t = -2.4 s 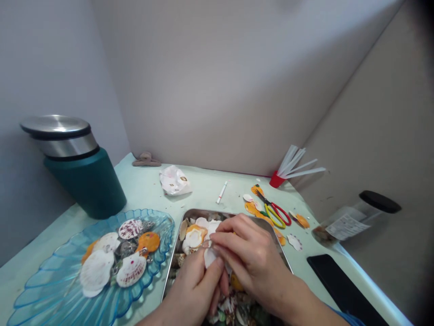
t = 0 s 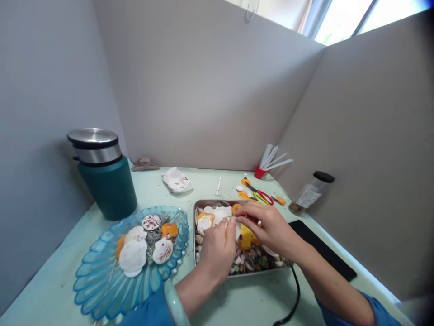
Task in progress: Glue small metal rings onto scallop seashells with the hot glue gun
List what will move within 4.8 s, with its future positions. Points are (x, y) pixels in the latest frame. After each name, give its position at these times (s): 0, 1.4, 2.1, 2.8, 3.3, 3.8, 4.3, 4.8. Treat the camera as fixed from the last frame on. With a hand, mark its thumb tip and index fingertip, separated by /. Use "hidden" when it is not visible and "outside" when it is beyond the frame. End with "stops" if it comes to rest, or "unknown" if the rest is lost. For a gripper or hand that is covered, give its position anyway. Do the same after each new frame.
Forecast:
white scallop shell: (236, 229) (250, 237) (239, 230) (236, 230) stops
small metal ring with clasp: (234, 218) (249, 229) (240, 218) (238, 216) (233, 215) (236, 216) stops
left hand: (233, 219)/(240, 233) (248, 229)/(247, 247) (239, 221)/(245, 243) (235, 219)/(240, 242) (235, 217)/(234, 226) (232, 214)/(233, 220) (235, 216)/(236, 222) (238, 218)/(239, 226)
right hand: (240, 217)/(236, 220) (256, 232)/(257, 234) (247, 220)/(240, 220) (243, 219)/(235, 218) (239, 217)/(232, 217) (238, 220)/(231, 216) stops

